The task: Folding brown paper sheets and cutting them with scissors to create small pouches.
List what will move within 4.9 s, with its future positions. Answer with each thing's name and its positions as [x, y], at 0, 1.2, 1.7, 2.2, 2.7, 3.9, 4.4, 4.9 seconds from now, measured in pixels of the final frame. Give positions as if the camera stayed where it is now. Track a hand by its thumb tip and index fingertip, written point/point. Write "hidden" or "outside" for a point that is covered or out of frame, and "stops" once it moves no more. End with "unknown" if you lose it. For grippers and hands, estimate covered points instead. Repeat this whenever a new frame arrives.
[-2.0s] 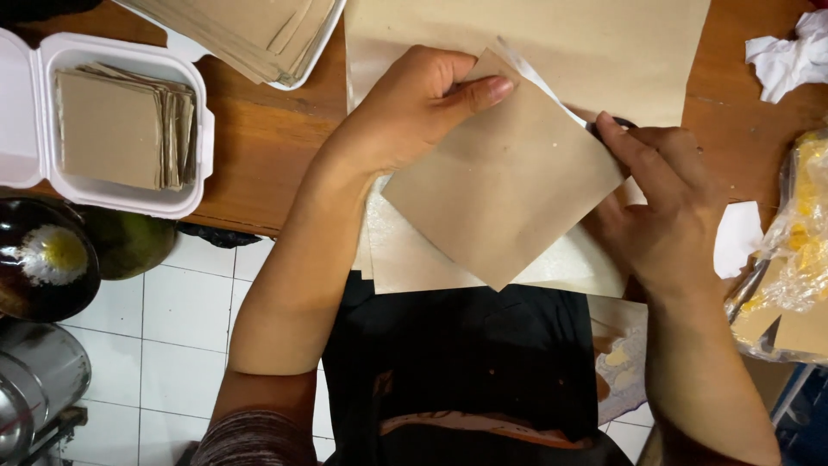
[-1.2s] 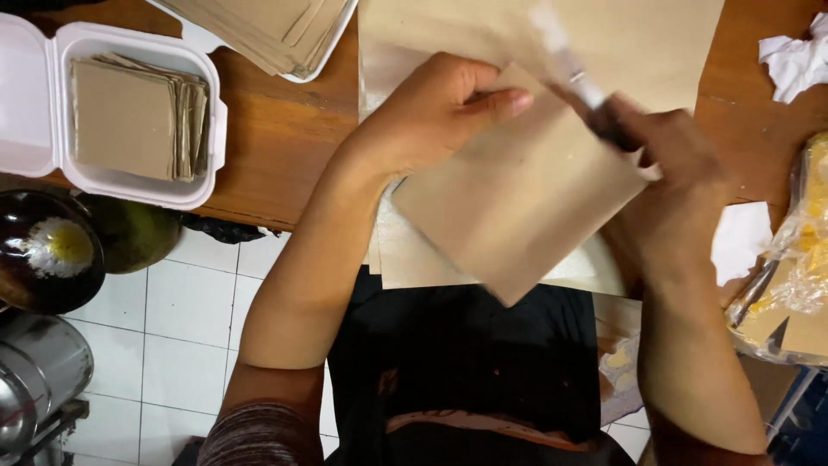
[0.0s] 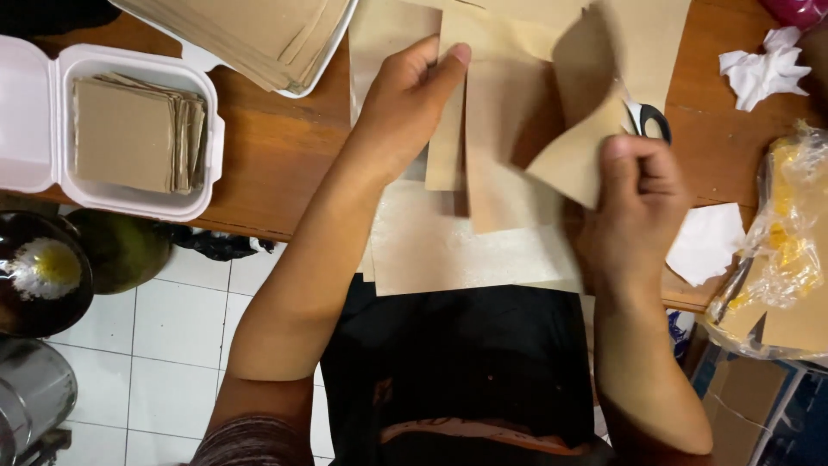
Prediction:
black-handled scissors: [637, 114] [637, 114] [637, 114] [637, 114] [637, 114] [636, 134] [663, 150] [674, 127]
small bundle of folded brown paper: [524, 119] [588, 109] [550, 105] [561, 111] [579, 128] [521, 68] [527, 64] [544, 65]
left hand: [466, 48]/[424, 84] [479, 89]/[492, 45] [486, 101]/[508, 46] [486, 81]/[527, 59] [542, 130]/[531, 22] [519, 125]/[507, 55] [519, 136]/[500, 91] [513, 114]/[517, 138]
right hand: [612, 140]/[608, 157] [710, 155]/[703, 108] [619, 128]/[676, 70] [607, 132]/[616, 108] [593, 142]/[645, 91] [645, 191]/[661, 146] [676, 200]/[687, 167] [679, 168]/[684, 146]

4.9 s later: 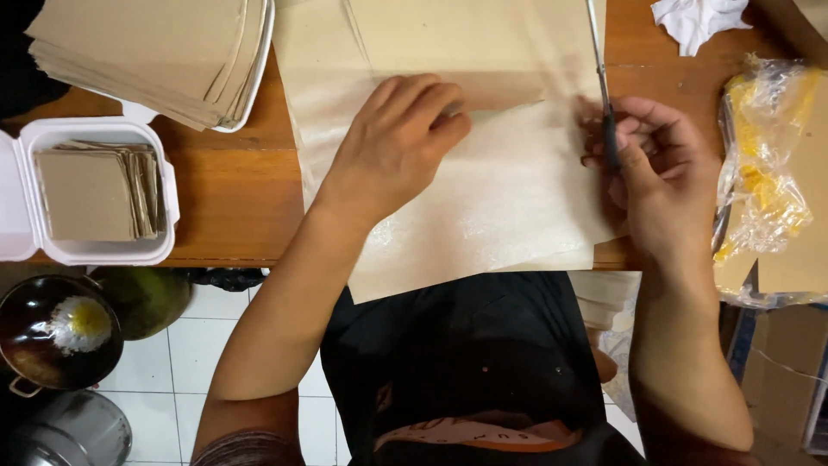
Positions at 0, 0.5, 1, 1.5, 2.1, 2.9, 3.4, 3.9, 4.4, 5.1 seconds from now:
black-handled scissors: [604, 91] [607, 115] [602, 141] [606, 146] [601, 142] [594, 120] [593, 112] [588, 114] [600, 113] [588, 115]
small bundle of folded brown paper: [459, 54] [453, 57] [450, 55] [448, 54] [459, 67] [462, 100] [459, 115] [476, 112] [459, 111] [448, 124]
left hand: [437, 109]/[445, 131] [460, 135]/[445, 101] [446, 137]/[455, 94] [446, 115]/[452, 99] [481, 112]/[475, 116] [532, 51]/outside [475, 45]/outside [447, 35]/[411, 3] [443, 39]/[448, 18] [437, 48]/[385, 68]
right hand: [621, 130]/[623, 107] [638, 160]/[640, 127] [625, 202]/[629, 130] [629, 209]/[648, 144] [613, 201]/[660, 136] [600, 177]/[658, 104] [604, 175]/[662, 96] [600, 173]/[657, 106] [617, 174]/[684, 99] [613, 163]/[673, 91]

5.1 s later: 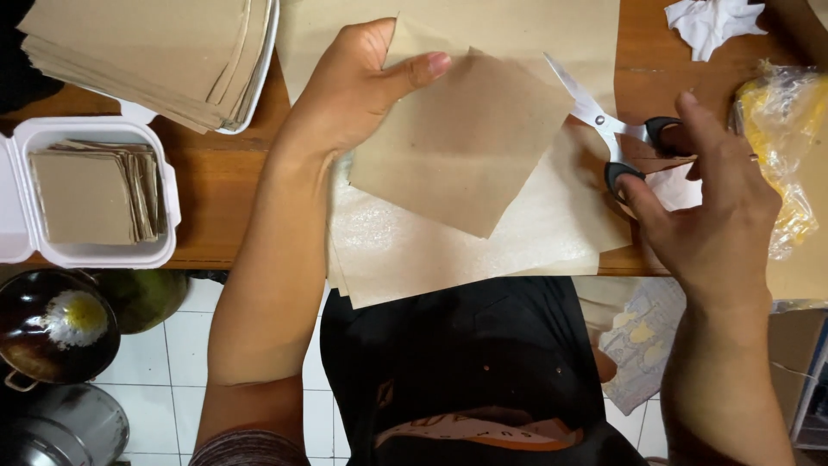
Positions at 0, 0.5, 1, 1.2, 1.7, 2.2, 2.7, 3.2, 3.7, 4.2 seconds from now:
black-handled scissors: [603, 123] [592, 122] [578, 128] [587, 131] [577, 127] [570, 133] [572, 129] [541, 118] [525, 83] [519, 71]
small bundle of folded brown paper: [459, 129] [461, 136] [461, 147] [468, 151] [474, 146] [456, 157] [465, 161] [472, 169] [496, 160] [499, 199]
left hand: [452, 53]/[397, 73] [461, 79]/[436, 78] [461, 94]/[399, 86] [467, 99]/[463, 80] [468, 98]/[460, 89] [462, 88]/[461, 86] [473, 92]/[471, 99] [479, 108]/[473, 114] [480, 100]/[468, 121] [493, 136]/[441, 145]
right hand: [626, 171]/[691, 101] [629, 167]/[681, 108] [611, 169]/[662, 104] [602, 160]/[646, 103] [595, 160]/[653, 90] [593, 160]/[644, 105] [580, 153]/[638, 100] [573, 154]/[620, 99] [602, 133]/[633, 83] [570, 122]/[602, 67]

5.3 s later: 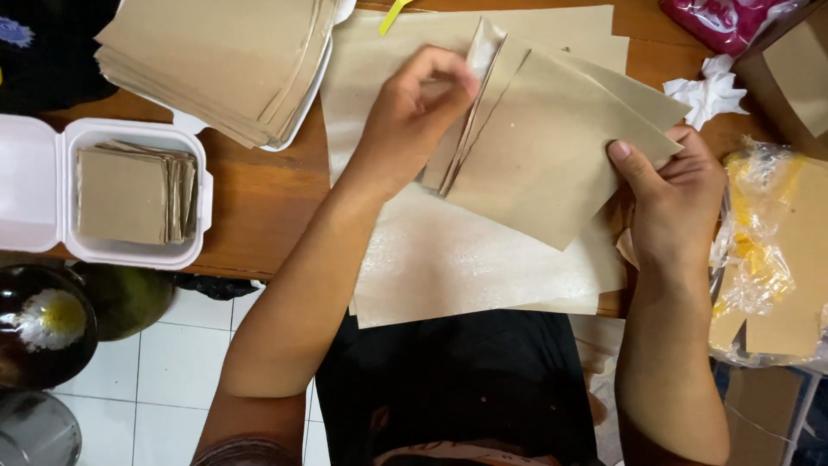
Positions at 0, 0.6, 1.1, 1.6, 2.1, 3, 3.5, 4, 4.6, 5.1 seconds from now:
black-handled scissors: hidden hidden [574, 110] [574, 110] [574, 110] [574, 110] [574, 110] [574, 110] [611, 138] [673, 157]
small bundle of folded brown paper: [554, 136] [578, 140] [505, 126] [549, 137] [539, 141] [549, 103] [253, 115] [236, 99] stops
large brown paper sheet: [466, 246] [466, 246] [466, 246] [466, 246] [466, 246] [466, 246] [466, 246] [466, 246] [466, 246] [510, 154]
left hand: [474, 84]/[466, 89] [472, 101]/[439, 72] [461, 50]/[478, 86] [485, 117]/[450, 16] [491, 127]/[487, 86] [453, 95]/[463, 18] unknown
right hand: [615, 144]/[644, 143] [697, 129]/[719, 165] [529, 216]/[530, 199] [607, 158]/[648, 143] [567, 155]/[607, 122] [605, 126]/[667, 135] [333, 97]/[315, 73] [305, 101]/[277, 58] [600, 169]/[624, 130] [650, 192]/[635, 160]

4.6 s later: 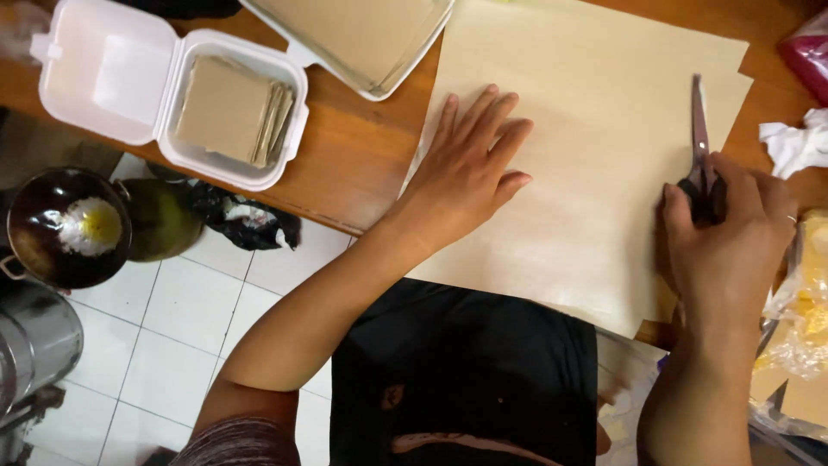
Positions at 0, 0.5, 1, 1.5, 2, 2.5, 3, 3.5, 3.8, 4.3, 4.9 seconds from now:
black-handled scissors: [702, 160] [764, 191] stops
large brown paper sheet: [563, 155] [596, 144] [592, 151] [587, 154] [590, 214] [546, 207] [547, 183] [555, 172] [538, 175] [513, 170] [508, 170]
left hand: [524, 177]/[522, 133] [547, 310]/[577, 239] [543, 280]/[537, 279] [539, 297]/[527, 283] [449, 241]/[411, 247] [438, 220]/[401, 218] [439, 195]/[431, 149] [429, 190]/[419, 150] [404, 183]/[393, 163] [389, 174]/[392, 162] [390, 172]/[393, 162]
right hand: [679, 191]/[715, 156] [732, 220]/[725, 185] [763, 227]/[748, 201] [704, 284]/[694, 277] [755, 224]/[807, 211] [571, 221]/[590, 181] [586, 194]/[612, 158] [492, 219]/[506, 156] [456, 235]/[463, 173] [444, 235]/[442, 177] [444, 232]/[446, 174]

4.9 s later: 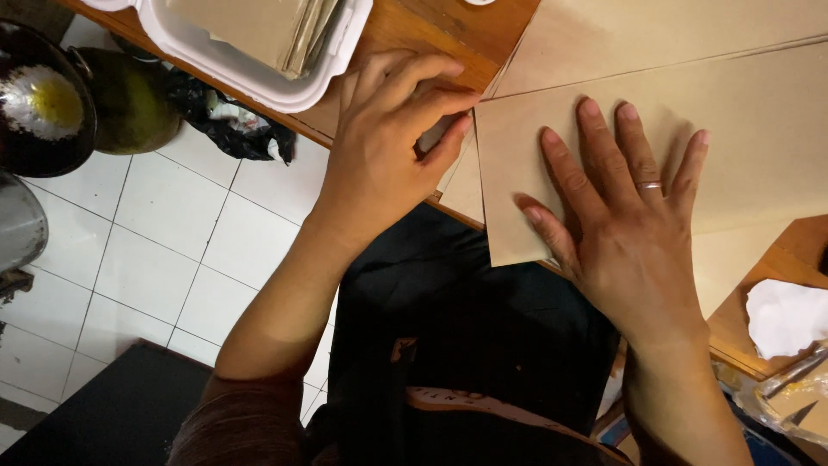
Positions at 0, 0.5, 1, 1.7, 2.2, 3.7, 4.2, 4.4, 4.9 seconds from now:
large brown paper sheet: [653, 149] [667, 147] [706, 148] [694, 147] [691, 147] [691, 149] [685, 149] [678, 143] [687, 152]
left hand: [468, 115]/[476, 102] [491, 112]/[476, 111] [514, 112]/[518, 103] [513, 108]/[520, 99] [513, 109]/[530, 94] [662, 219]/[690, 207] [660, 226]/[694, 202] [654, 224]/[692, 202] [658, 248]/[696, 213]
right hand: [518, 205]/[543, 131] [521, 205]/[545, 133] [554, 202]/[575, 123] [723, 140]/[750, 91] [714, 142]/[746, 88] [766, 176]/[802, 113] [656, 275]/[679, 228] [716, 252]/[764, 200] [795, 238]/[817, 205]

